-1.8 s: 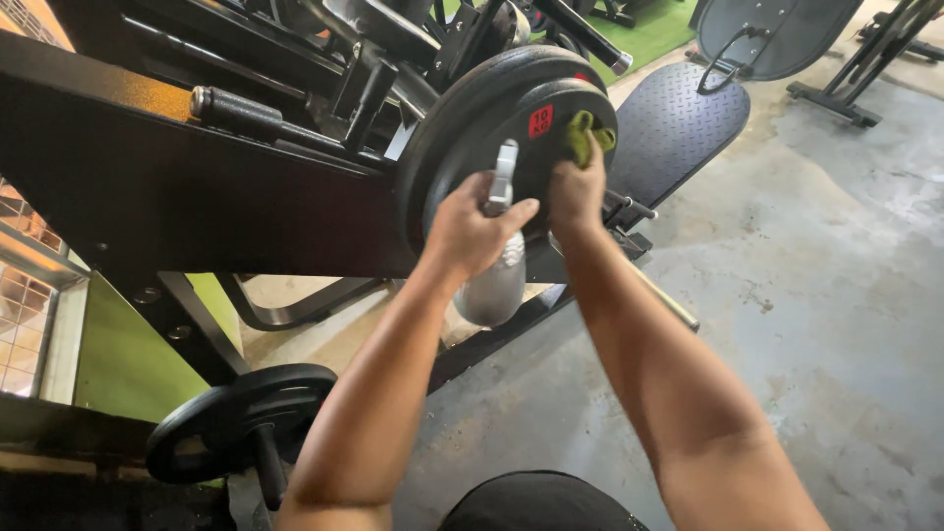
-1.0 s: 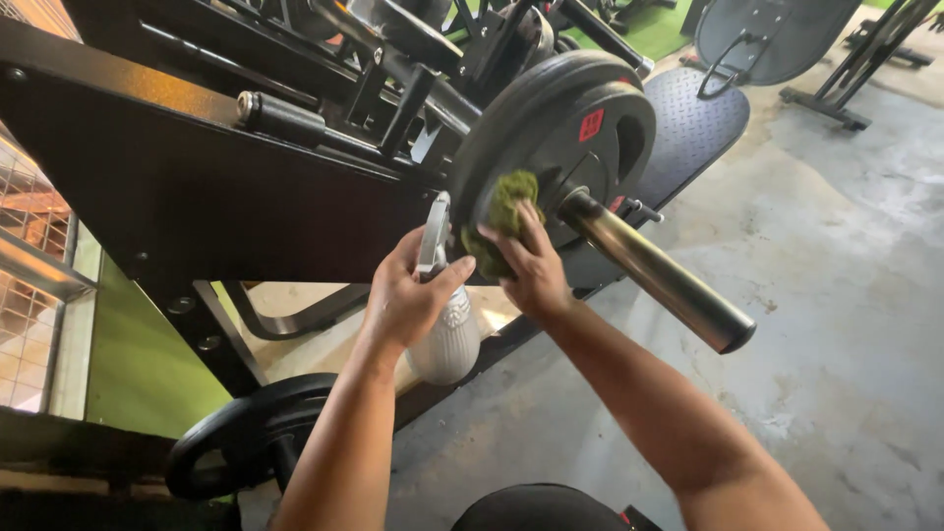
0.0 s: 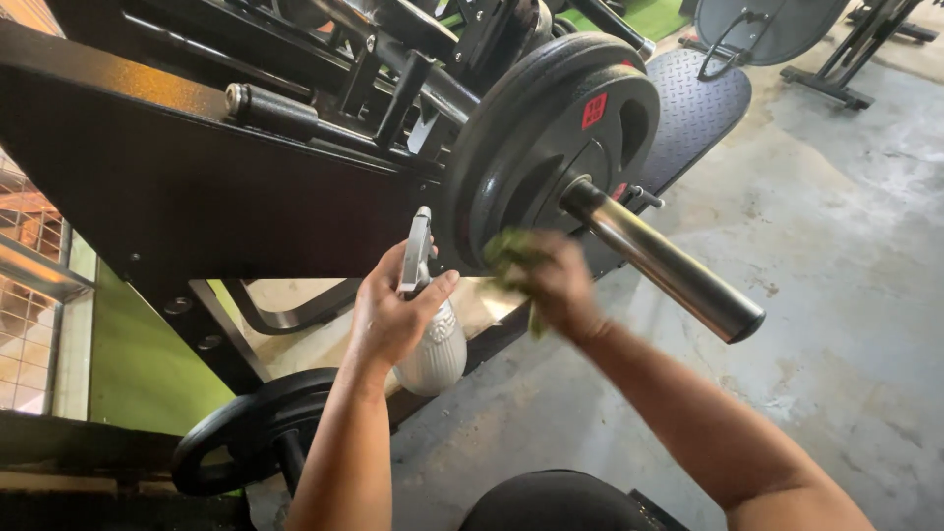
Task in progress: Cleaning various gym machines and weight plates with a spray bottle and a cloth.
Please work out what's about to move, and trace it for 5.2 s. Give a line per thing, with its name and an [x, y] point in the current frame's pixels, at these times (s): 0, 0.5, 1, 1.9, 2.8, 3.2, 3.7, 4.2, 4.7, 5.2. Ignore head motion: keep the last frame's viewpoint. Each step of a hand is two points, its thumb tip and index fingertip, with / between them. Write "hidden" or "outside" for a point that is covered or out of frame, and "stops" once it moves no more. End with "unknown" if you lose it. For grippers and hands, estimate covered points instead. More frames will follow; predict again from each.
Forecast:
gray spray bottle: [429, 327] [471, 341] [503, 359] [496, 351] [519, 368] [516, 368] [522, 379] [528, 367] [551, 357] [576, 344]
green cleaning cloth: [515, 263] [529, 228] [548, 284] [536, 249] [620, 221] [553, 284] [554, 298] [600, 263] [559, 266] [654, 126]
left hand: [453, 276]/[432, 245] [503, 291]/[483, 258] [536, 311]/[514, 297] [519, 306]/[503, 281] [545, 324]/[522, 293] [544, 328]/[520, 299] [549, 331]/[530, 304] [555, 323]/[530, 296] [576, 313]/[553, 287] [600, 294]/[570, 267]
right hand: [517, 270]/[506, 249] [510, 266]/[513, 239] [559, 283]/[575, 255] [528, 277]/[535, 252] [589, 259]/[592, 232] [556, 287]/[564, 256] [562, 273]/[553, 251] [613, 237]/[648, 213] [566, 274]/[563, 265] [597, 171]/[606, 124]

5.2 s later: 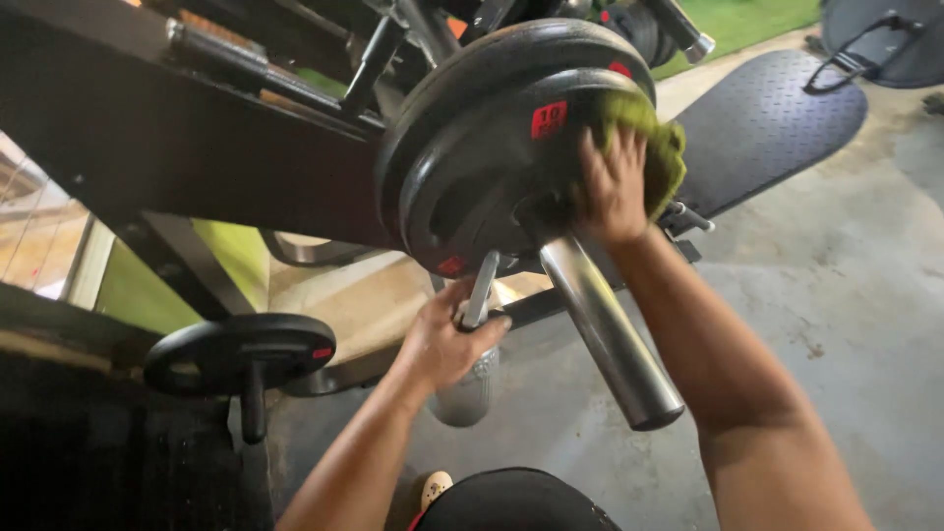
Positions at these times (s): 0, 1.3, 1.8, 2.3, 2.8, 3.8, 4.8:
gray spray bottle: [466, 372] [512, 298] [466, 337] [432, 372] [386, 383] [354, 344] [344, 343]
green cleaning cloth: [642, 145] [616, 182] [596, 184] [510, 232] [576, 155] [509, 95] [532, 314]
left hand: [505, 325]/[491, 285] [568, 251]/[539, 229] [511, 287]/[493, 243] [459, 316]/[446, 301] [416, 331]/[413, 303] [370, 293]/[370, 274] [364, 295]/[369, 273]
right hand: [569, 183]/[584, 132] [571, 224]/[613, 180] [573, 210]/[600, 176] [485, 249]/[508, 218] [513, 185]/[552, 169] [521, 15]/[531, 33] [546, 293]/[550, 277]

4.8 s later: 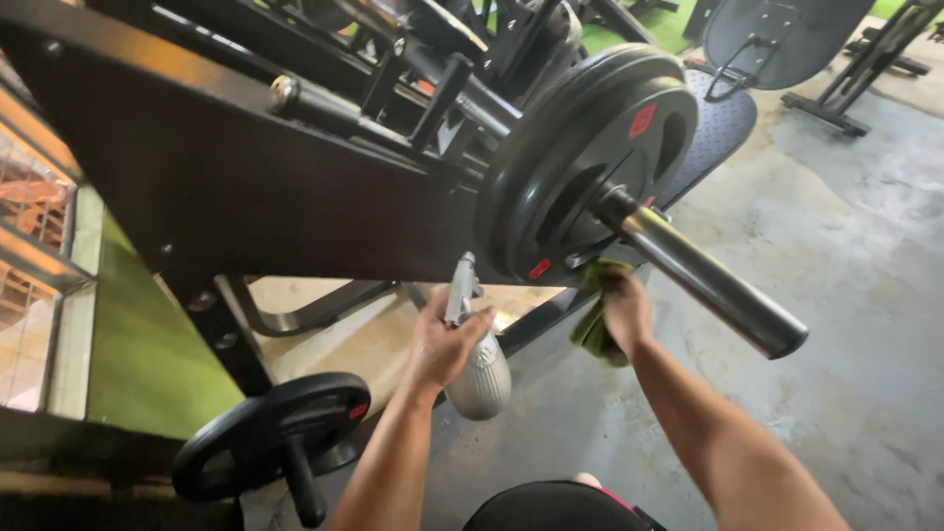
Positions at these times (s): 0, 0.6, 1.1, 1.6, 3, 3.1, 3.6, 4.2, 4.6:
gray spray bottle: [476, 361] [571, 358] [556, 359] [539, 337] [568, 318] [563, 324] [554, 366] [602, 415] [619, 459]
green cleaning cloth: [599, 310] [693, 149] [557, 291] [565, 249] [718, 177] [752, 149] [633, 237] [668, 256] [783, 348]
left hand: [491, 310]/[481, 291] [605, 316]/[575, 289] [583, 312]/[562, 291] [555, 302]/[538, 252] [599, 279]/[579, 250] [594, 281]/[574, 249] [595, 329]/[584, 291] [645, 374]/[617, 333] [665, 411]/[624, 365]
right hand: [610, 288]/[606, 273] [676, 172]/[682, 152] [565, 252]/[557, 241] [565, 214]/[517, 221] [731, 153]/[719, 151] [782, 122]/[764, 124] [623, 249]/[663, 207] [663, 289]/[694, 240] [765, 346]/[775, 306]

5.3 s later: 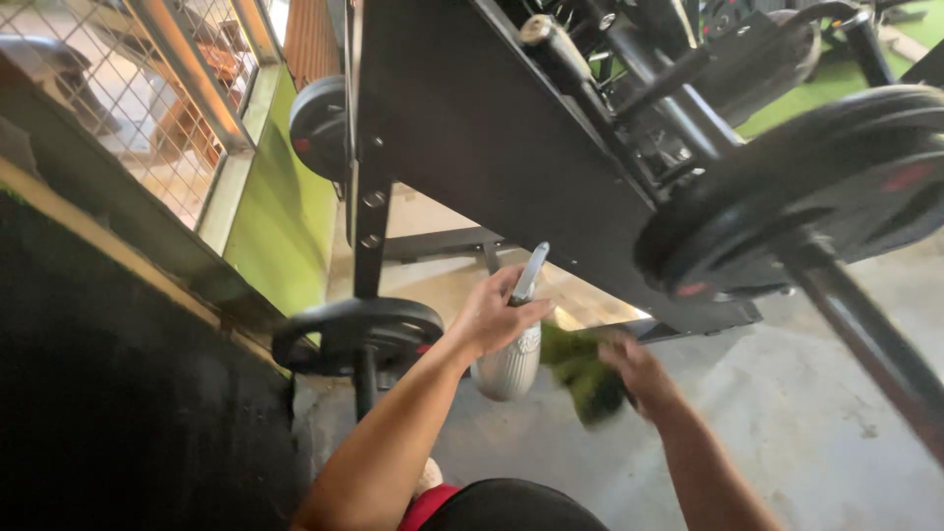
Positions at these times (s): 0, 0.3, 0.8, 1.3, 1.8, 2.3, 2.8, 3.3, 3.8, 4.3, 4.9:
gray spray bottle: [510, 345] [440, 267] [457, 264] [476, 248] [408, 228] [346, 245] [369, 268] [375, 248] [404, 256] [415, 238] [370, 236]
green cleaning cloth: [584, 372] [532, 155] [598, 203] [573, 209] [584, 172] outside [445, 223] [430, 36] [467, 202] [469, 153] [401, 181]
left hand: [551, 303]/[540, 273] [480, 230]/[474, 204] [497, 228]/[487, 211] [513, 209]/[503, 199] [436, 195]/[426, 162] [368, 204]/[357, 172] [395, 222]/[383, 193] [393, 204]/[373, 173] [431, 206]/[414, 173] [441, 192]/[424, 165] [379, 192]/[358, 162]
right hand: [605, 347]/[599, 334] [522, 173]/[546, 143] [561, 200]/[595, 184] [541, 218]/[547, 211] [512, 185]/[518, 167] [399, 21]/outside [456, 239]/[438, 218] [390, 149]/[368, 102] [456, 233]/[443, 195] [441, 181]/[438, 136] [409, 206]/[389, 174]

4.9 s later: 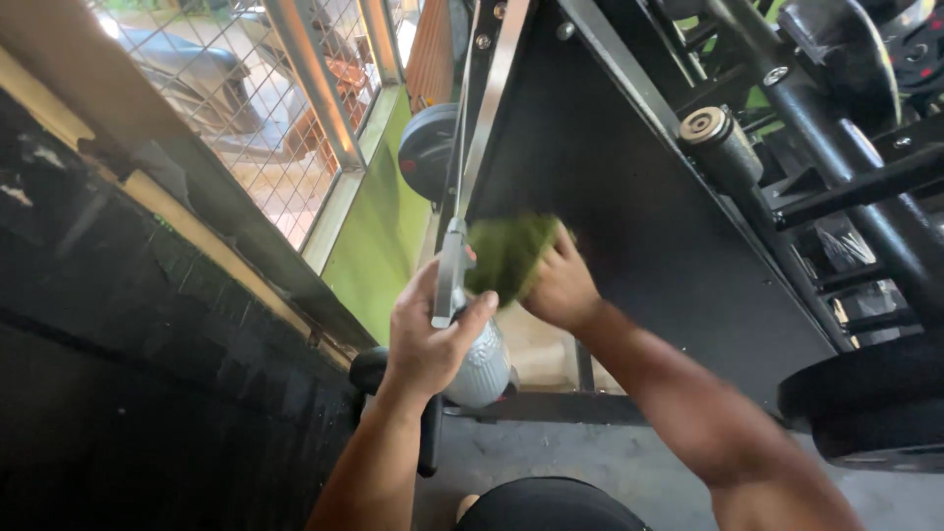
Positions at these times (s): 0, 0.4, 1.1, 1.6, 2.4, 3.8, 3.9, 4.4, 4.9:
gray spray bottle: [472, 345] [525, 317] [568, 295] [604, 309] [620, 320] [628, 367] [619, 376] [540, 378] [407, 370]
green cleaning cloth: [509, 257] [609, 130] [666, 59] [759, 191] [793, 114] [784, 314] [766, 344] [677, 284] [483, 241]
left hand: [490, 298]/[472, 259] [568, 273]/[546, 218] [621, 256]/[596, 200] [667, 275]/[649, 221] [685, 290]/[676, 246] [691, 345]/[682, 315] [678, 356]/[668, 324] [580, 349]/[578, 328] [429, 330]/[426, 309]
right hand: [513, 283]/[498, 249] [579, 171]/[612, 99] [677, 56]/[683, 80] [706, 147]/[707, 154] [778, 177]/[776, 139] [757, 316]/[772, 314] [744, 331]/[748, 327] [632, 304]/[679, 291] [473, 276]/[451, 247]

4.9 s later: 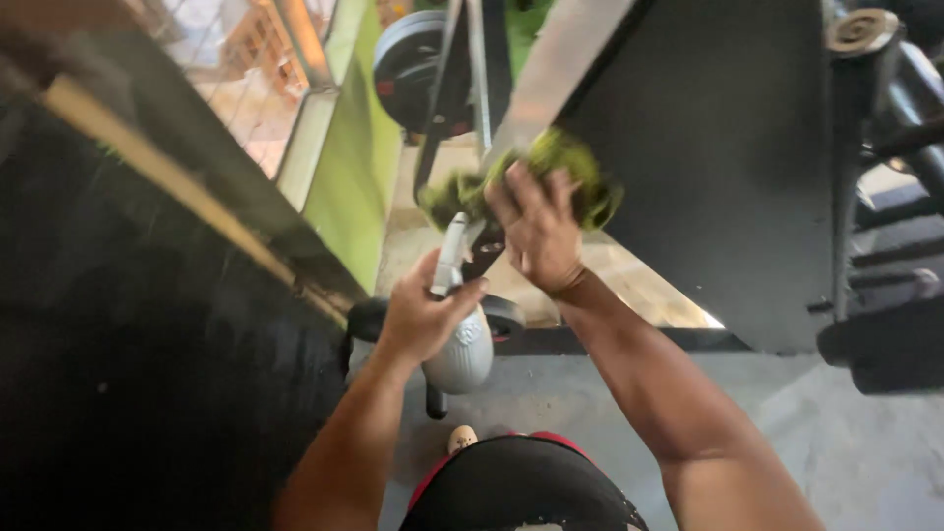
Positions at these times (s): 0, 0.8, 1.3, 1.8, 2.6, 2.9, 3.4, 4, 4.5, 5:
gray spray bottle: [459, 332] [454, 345] [380, 175] [426, 121] [376, 208] [366, 223] [360, 271] [381, 372] [364, 406] [335, 385]
green cleaning cloth: [531, 180] [601, 150] [581, 18] [517, 134] [465, 188] [477, 167] [459, 232] [442, 296] [486, 304] [381, 297]
left hand: [483, 287]/[474, 261] [482, 291]/[465, 258] [421, 130]/[437, 93] [485, 79]/[505, 59] [420, 170]/[433, 143] [410, 186]/[420, 162] [402, 237]/[407, 213] [407, 336]/[405, 321] [388, 365]/[385, 355] [351, 344]/[344, 335]
right hand: [516, 220]/[494, 187] [585, 194]/[582, 183] [516, 66]/[534, 2] [507, 63]/[525, 14] [427, 163]/[429, 158] [463, 157]/[475, 141] [428, 263]/[431, 236] [456, 325]/[432, 305] [479, 321]/[482, 301] [353, 330]/[347, 318]

